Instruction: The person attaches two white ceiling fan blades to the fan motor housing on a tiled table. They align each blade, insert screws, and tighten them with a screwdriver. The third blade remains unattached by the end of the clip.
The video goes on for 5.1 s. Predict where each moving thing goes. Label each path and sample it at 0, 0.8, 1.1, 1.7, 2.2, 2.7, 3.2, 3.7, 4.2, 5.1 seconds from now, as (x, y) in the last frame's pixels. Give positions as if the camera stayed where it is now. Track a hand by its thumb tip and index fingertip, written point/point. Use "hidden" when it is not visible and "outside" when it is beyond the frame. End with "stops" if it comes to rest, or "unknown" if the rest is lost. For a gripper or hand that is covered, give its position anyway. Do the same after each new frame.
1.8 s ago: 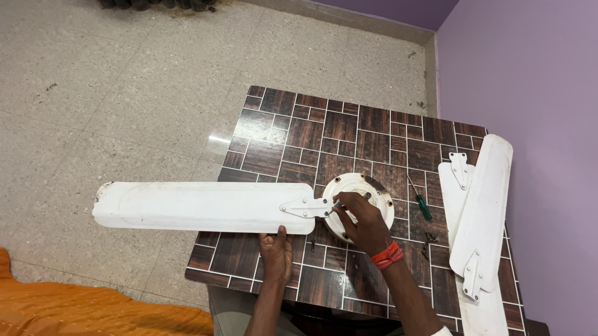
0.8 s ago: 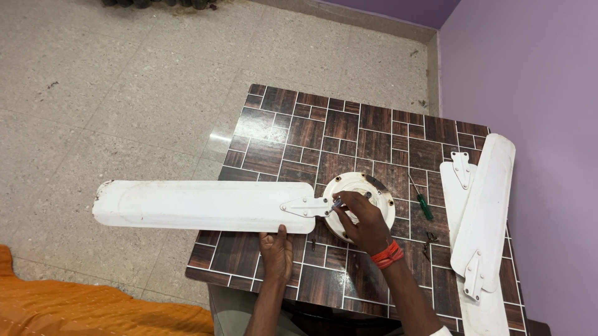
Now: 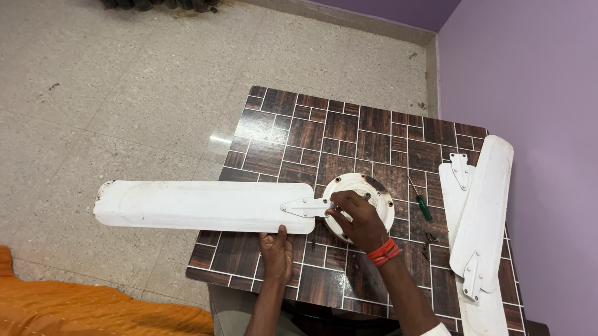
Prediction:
small blue screwdriver with red cap: (335, 206) (337, 201) (337, 201) (334, 202) (333, 204) (337, 200) (338, 192) stops
right hand: (328, 213)/(331, 200) (332, 209)/(337, 193) (333, 207)/(335, 194) (329, 206)/(332, 194) (334, 209)/(331, 195) (334, 205)/(340, 185) (340, 196)/(338, 179) stops

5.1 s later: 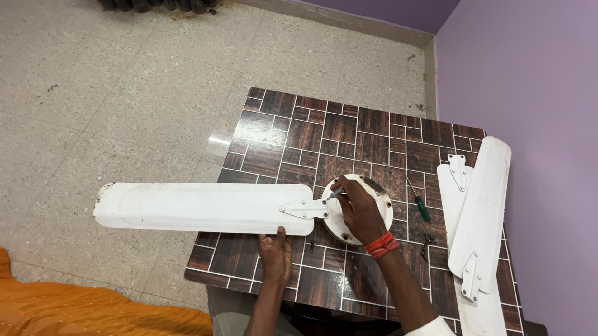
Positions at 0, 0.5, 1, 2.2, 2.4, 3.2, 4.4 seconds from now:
right hand: (337, 198)/(335, 183) (334, 196)/(332, 170) (327, 193)/(330, 177) (330, 192)/(333, 178) (332, 193)/(330, 179) (329, 194)/(327, 178) (323, 194)/(325, 178)

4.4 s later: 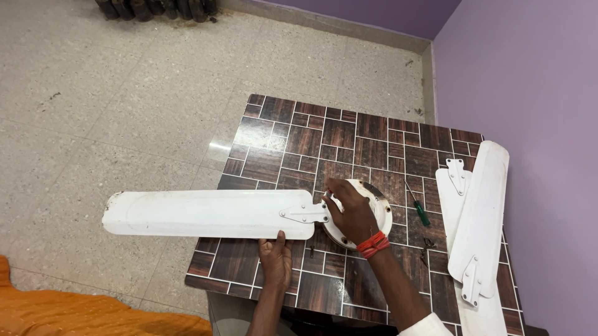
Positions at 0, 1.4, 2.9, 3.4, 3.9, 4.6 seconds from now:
small blue screwdriver with red cap: (328, 194) (340, 192) (335, 190) stops
right hand: (323, 199)/(326, 183) (335, 198)/(340, 178) (332, 196)/(331, 175) (332, 196)/(329, 177) stops

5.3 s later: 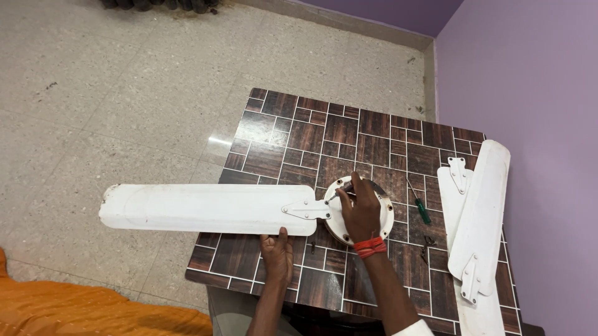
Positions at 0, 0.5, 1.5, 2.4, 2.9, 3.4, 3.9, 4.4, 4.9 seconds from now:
small blue screwdriver with red cap: (344, 189) (343, 186) (339, 186) (336, 185) (339, 196) (339, 201) (335, 203) stops
right hand: (338, 190)/(353, 172) (340, 190)/(347, 166) (335, 193)/(341, 170) (331, 190)/(336, 170) (337, 202)/(339, 179) (337, 208)/(337, 183) (333, 209)/(332, 192) stops

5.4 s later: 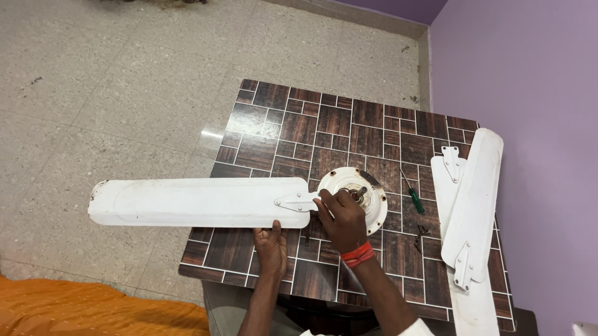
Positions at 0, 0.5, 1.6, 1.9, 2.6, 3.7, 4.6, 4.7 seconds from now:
white fan blade: (202, 203) (204, 204) (212, 201) stops
small blue screwdriver with red cap: (321, 197) (392, 211) (357, 242) (356, 241) (355, 243) (458, 226) (498, 182) (501, 182)
left hand: (278, 222)/(266, 210) (277, 222)/(265, 210) (270, 222)/(274, 224) (268, 226)/(272, 225) (345, 223)/(333, 199) (371, 199)/(353, 176) stops
right hand: (318, 202)/(322, 192) (380, 212)/(386, 209) (357, 246)/(360, 242) (356, 245)/(360, 241) (357, 246)/(361, 241) (443, 224)/(441, 228) (484, 182)/(487, 182) (486, 181)/(490, 181)

